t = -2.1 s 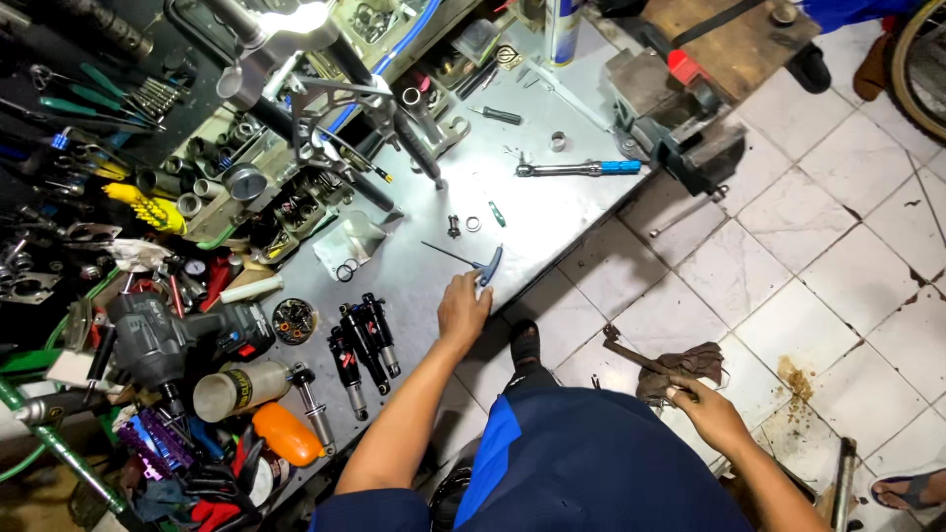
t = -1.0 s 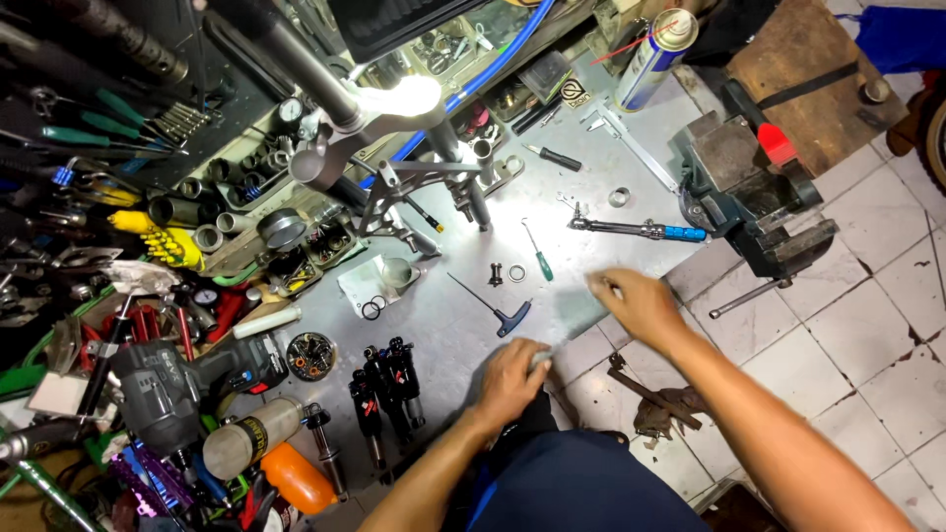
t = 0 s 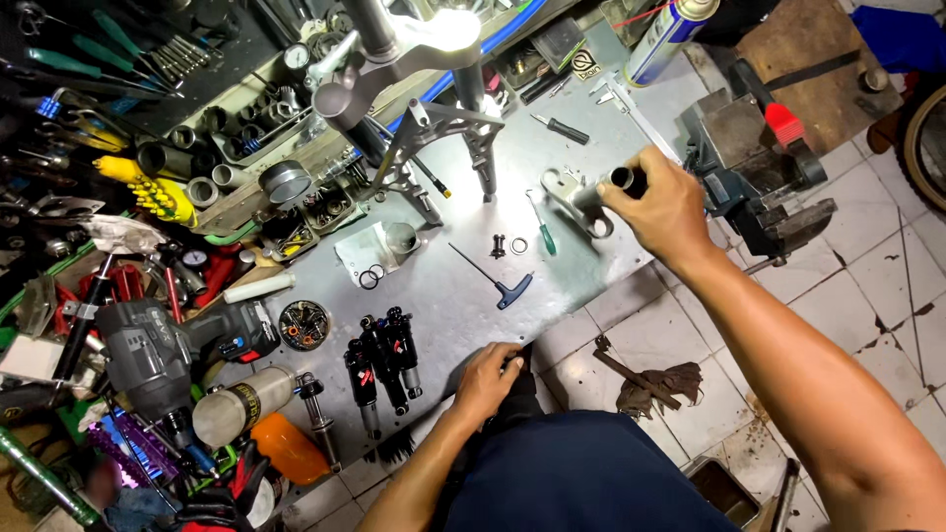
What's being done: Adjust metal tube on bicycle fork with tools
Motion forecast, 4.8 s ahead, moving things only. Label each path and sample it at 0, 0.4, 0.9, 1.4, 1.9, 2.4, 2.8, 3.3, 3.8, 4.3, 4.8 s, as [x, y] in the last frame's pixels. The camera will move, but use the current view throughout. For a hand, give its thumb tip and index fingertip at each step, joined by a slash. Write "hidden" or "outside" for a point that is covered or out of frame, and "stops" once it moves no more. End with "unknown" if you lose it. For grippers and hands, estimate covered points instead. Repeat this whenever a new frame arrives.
silver fork crown with steerer tube: [591, 195] [603, 248] [601, 252] [601, 252] [601, 252] [596, 253] [659, 276] [814, 326] outside [899, 366] [835, 304]
small dark metal bolts: [498, 245] [498, 245] [503, 244] [501, 245] [554, 242] [566, 247] [655, 240] [851, 290] outside outside hidden
left hand: [520, 358]/[520, 347] [507, 275]/[498, 257] [508, 252]/[497, 232] [505, 252]/[496, 231] [556, 245]/[549, 230] [564, 248]/[566, 236] [657, 239]/[662, 238] [870, 325]/[849, 296] outside outside [734, 319]/[737, 288]
right hand: [596, 187]/[627, 175] [602, 251]/[631, 245] [633, 279]/[653, 243] [689, 452]/[687, 445] [702, 373]/[696, 355] [603, 259]/[604, 230] [723, 244]/[719, 232] [922, 306]/[911, 295] outside outside outside

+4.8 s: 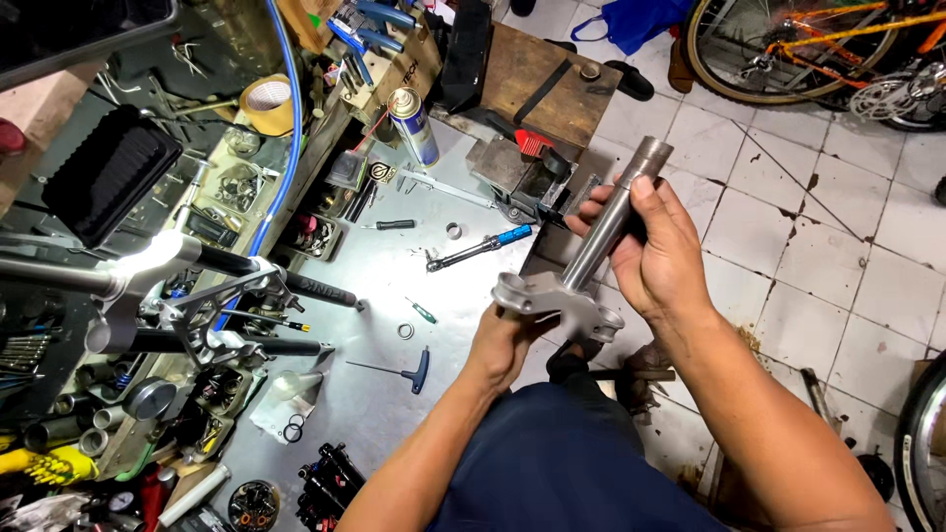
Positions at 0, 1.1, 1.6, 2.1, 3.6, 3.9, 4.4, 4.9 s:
silver fork crown with steerer tube: [588, 254] [572, 233] [573, 241] [576, 235] [508, 267] [505, 268] [505, 273] [514, 294]
small dark metal bolts: hidden [493, 273] hidden hidden [433, 263] [430, 264] [422, 272] [439, 288]
left hand: [540, 304]/[539, 276] [533, 274]/[531, 259] [541, 282]/[521, 260] [560, 290]/[516, 251] [478, 256]/[489, 261] [472, 257]/[490, 261] [469, 259]/[486, 273] [493, 293]/[493, 280]
right hand: [640, 184]/[619, 179] [621, 204]/[608, 194] [613, 237]/[601, 196] [605, 215]/[575, 197] [557, 281]/[554, 253] [559, 281]/[553, 252] [551, 280]/[564, 256] [548, 326]/[555, 303]

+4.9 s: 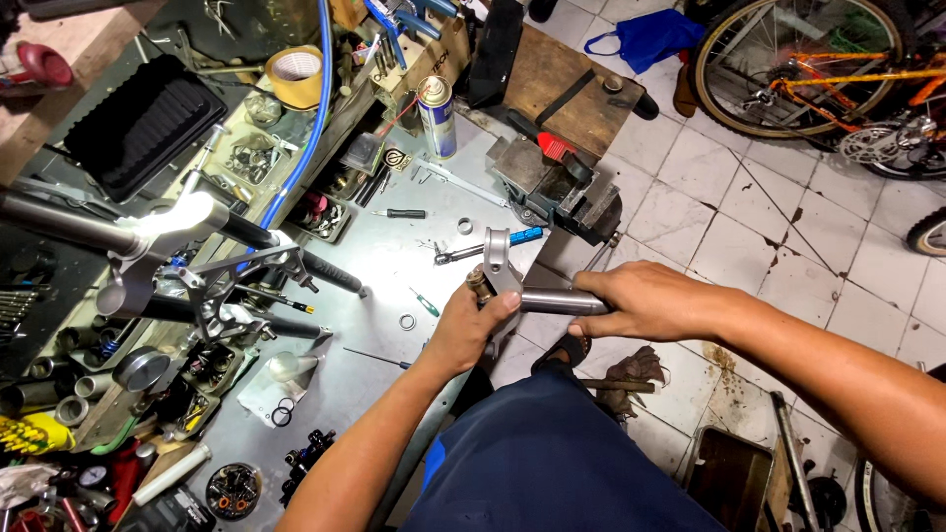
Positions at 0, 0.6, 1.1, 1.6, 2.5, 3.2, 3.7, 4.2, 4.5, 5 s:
silver fork crown with steerer tube: [538, 299] [563, 271] [596, 279] [604, 277] [650, 269] [944, 252] outside outside outside outside
small dark metal bolts: [479, 284] [470, 310] [454, 292] [439, 284] [473, 267] hidden hidden hidden hidden hidden
left hand: [520, 294]/[517, 282] [473, 318]/[461, 316] [451, 300]/[442, 293] [441, 292]/[425, 279] [667, 230]/[688, 245] outside outside outside outside outside
right hand: [578, 333]/[583, 311] [605, 298]/[612, 275] [636, 312]/[643, 287] [642, 311]/[650, 290] [709, 261]/[724, 228] outside outside outside outside outside

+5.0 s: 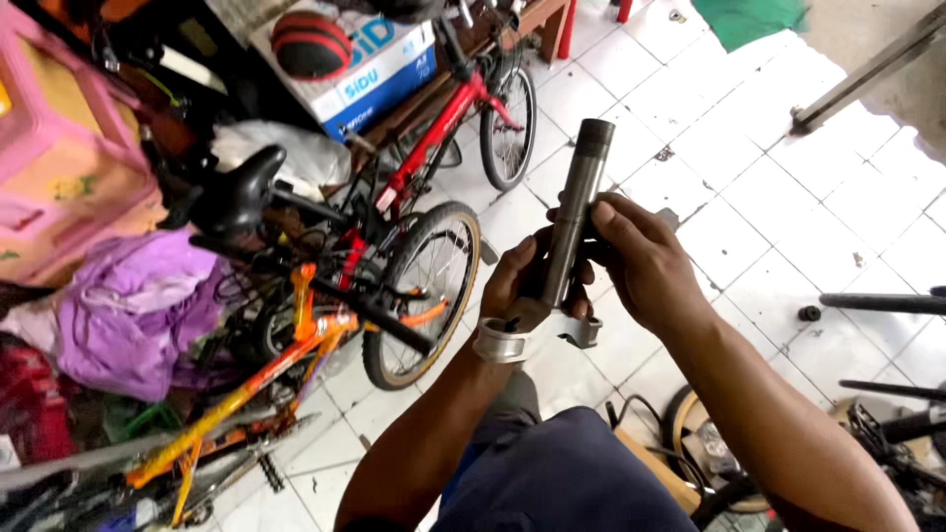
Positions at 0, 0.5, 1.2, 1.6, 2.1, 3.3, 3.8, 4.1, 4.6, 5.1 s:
silver fork crown with steerer tube: [563, 254] [659, 49] outside outside outside outside [673, 226] [699, 403] outside outside
black and silver suspension fork legs with brace: hidden outside outside outside outside hidden hidden [502, 277] outside outside
silver fork top cap: hidden hidden hidden hidden hidden hidden hidden [367, 263] outside outside
left hand: [532, 239]/[581, 228] [638, 52]/[667, 53] outside outside outside outside [684, 214]/[641, 241] [704, 402]/[673, 434] outside outside
right hand: [597, 204]/[565, 206] outside/[662, 8] outside outside outside unknown

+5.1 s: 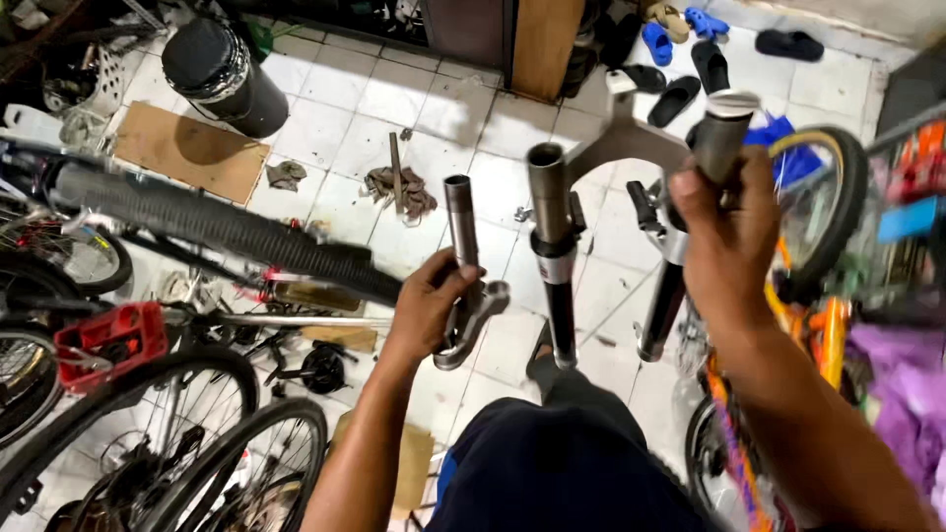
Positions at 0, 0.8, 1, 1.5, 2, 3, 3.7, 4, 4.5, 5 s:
silver fork crown with steerer tube: [467, 270] outside outside outside outside outside outside outside outside outside
black and silver suspension fork legs with brace: [621, 222] outside outside outside outside outside outside outside outside outside
silver fork top cap: [732, 102] outside outside outside outside hidden hidden hidden hidden outside
left hand: [474, 277]/[473, 269] outside outside outside outside outside outside outside outside outside
right hand: [681, 182]/[698, 178] outside outside outside outside outside outside outside outside outside

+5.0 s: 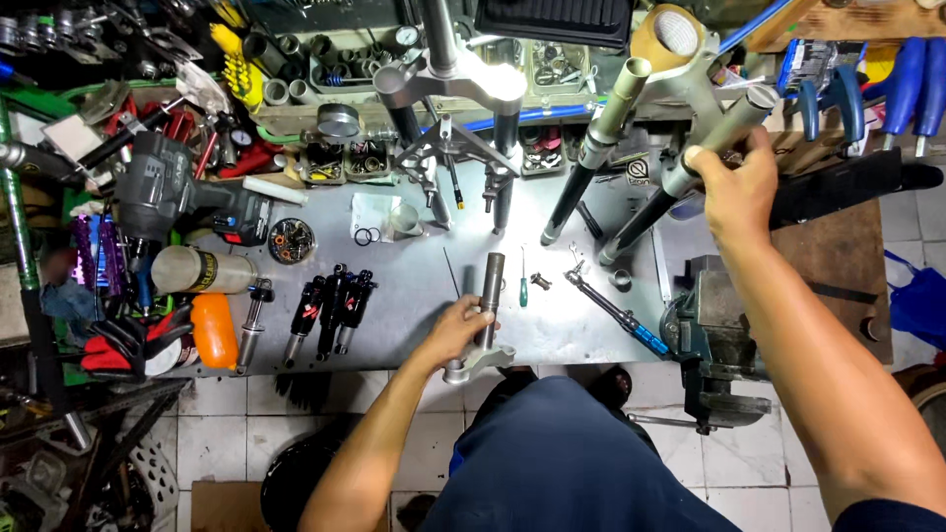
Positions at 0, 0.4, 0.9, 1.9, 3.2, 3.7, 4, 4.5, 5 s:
silver fork crown with steerer tube: [486, 318] [479, 316] [473, 290] [461, 311] stops
black and silver suspension fork legs with brace: [646, 160] [666, 214] [685, 264] [468, 335] [486, 370] [489, 367] [481, 370] [463, 381] [417, 411]
silver fork top cap: [763, 96] [820, 179] [824, 236] [584, 340] [589, 350] [589, 351] [584, 344] [596, 316] [564, 312]
left hand: [499, 317]/[493, 304] [490, 315]/[482, 308] [480, 301]/[478, 284] [493, 395]/[496, 359] [509, 421]/[504, 389] [507, 423]/[499, 392] [509, 423]/[499, 391] [493, 435]/[485, 404] [447, 447]/[435, 429]
right hand: [699, 151]/[724, 132] [723, 221]/[755, 207] [730, 270]/[765, 253] [608, 359]/[602, 351] [589, 349]/[584, 344] [585, 349]/[577, 340] [584, 335]/[576, 329] [600, 313]/[601, 304] [571, 309]/[578, 301]

